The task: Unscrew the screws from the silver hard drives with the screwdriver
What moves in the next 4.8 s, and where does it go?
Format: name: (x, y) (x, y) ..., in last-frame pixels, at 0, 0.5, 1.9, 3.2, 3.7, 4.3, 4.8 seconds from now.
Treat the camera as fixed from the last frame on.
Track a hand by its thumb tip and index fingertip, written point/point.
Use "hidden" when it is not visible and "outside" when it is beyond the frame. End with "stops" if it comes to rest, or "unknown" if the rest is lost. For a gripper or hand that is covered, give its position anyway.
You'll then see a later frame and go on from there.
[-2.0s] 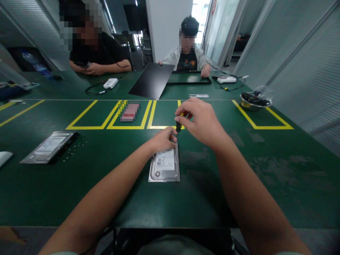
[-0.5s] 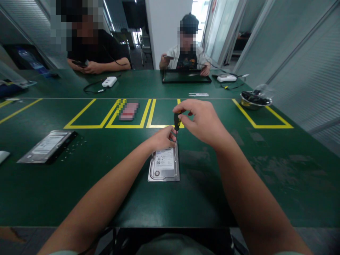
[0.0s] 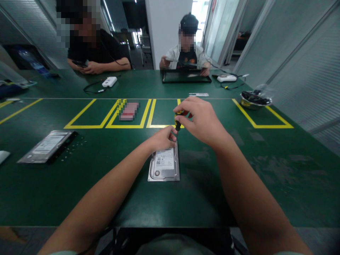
left hand: (175, 145)/(176, 136) (175, 145)/(176, 136) (152, 140)/(147, 135) (153, 142)/(148, 136) stops

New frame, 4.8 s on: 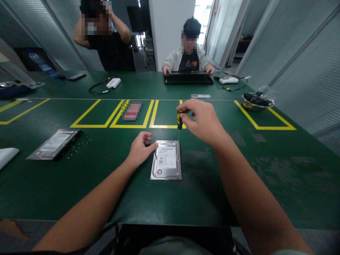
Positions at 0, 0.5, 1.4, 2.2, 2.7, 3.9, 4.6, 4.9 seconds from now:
left hand: (157, 143)/(151, 136) (157, 144)/(151, 136) (157, 144)/(151, 136) (157, 144)/(152, 136) (157, 144)/(152, 136) (157, 143)/(152, 137) (158, 142)/(155, 135) (168, 144)/(165, 142)

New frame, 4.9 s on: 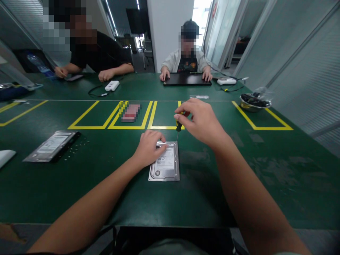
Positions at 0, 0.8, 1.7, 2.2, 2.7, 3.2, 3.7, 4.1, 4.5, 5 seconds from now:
black and yellow screwdriver: (179, 125) (179, 124) (178, 123) (179, 124) (179, 125) (179, 125) (178, 126) (178, 126) (178, 124) (186, 121)
left hand: (166, 145)/(163, 143) (176, 145)/(176, 137) (177, 145)/(177, 136) (176, 145)/(177, 135) (176, 146)/(177, 135) (176, 145)/(177, 135) (152, 136)/(148, 133) (151, 140)/(147, 138) stops
right hand: (177, 116)/(176, 116) (182, 117)/(175, 117) (184, 116)/(173, 114) (183, 115)/(176, 115) (179, 117)/(174, 118) (178, 117)/(174, 115) (178, 117)/(172, 116) (179, 118)/(171, 116) (179, 121)/(172, 111) (189, 120)/(185, 113)

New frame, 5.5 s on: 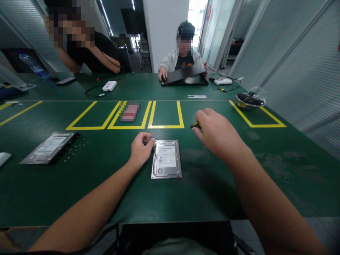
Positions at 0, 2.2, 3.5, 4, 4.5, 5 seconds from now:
black and yellow screwdriver: (196, 125) (197, 142) stops
left hand: (153, 139)/(151, 137) (152, 137)/(150, 135) (153, 139)/(151, 137) (127, 138)/(122, 131) (94, 147)/(93, 142) (89, 144)/(89, 142)
right hand: (198, 127)/(197, 123) (278, 160)/(285, 168) (177, 167)/(176, 160) (173, 178)/(169, 162) stops

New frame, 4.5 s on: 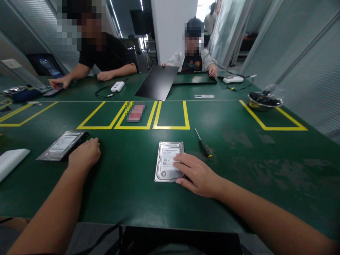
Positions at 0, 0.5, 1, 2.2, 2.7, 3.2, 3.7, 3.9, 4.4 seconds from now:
left hand: (101, 146)/(101, 142) (96, 143)/(97, 142) (103, 140)/(100, 142) (100, 141)/(100, 142) (114, 139)/(112, 143) (144, 145)/(143, 146) (155, 150)/(156, 152) (158, 155)/(159, 157) (158, 158)/(160, 159)

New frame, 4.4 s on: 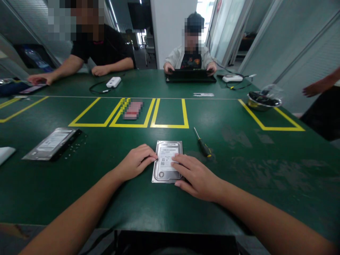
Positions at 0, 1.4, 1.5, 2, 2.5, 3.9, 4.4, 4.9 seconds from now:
right hand: (177, 184)/(171, 166) (190, 162)/(187, 155) (189, 162)/(187, 156) (190, 161)/(187, 156) (190, 162)/(187, 157) (201, 155)/(202, 147) (204, 154)/(205, 148) (205, 144)/(202, 139)

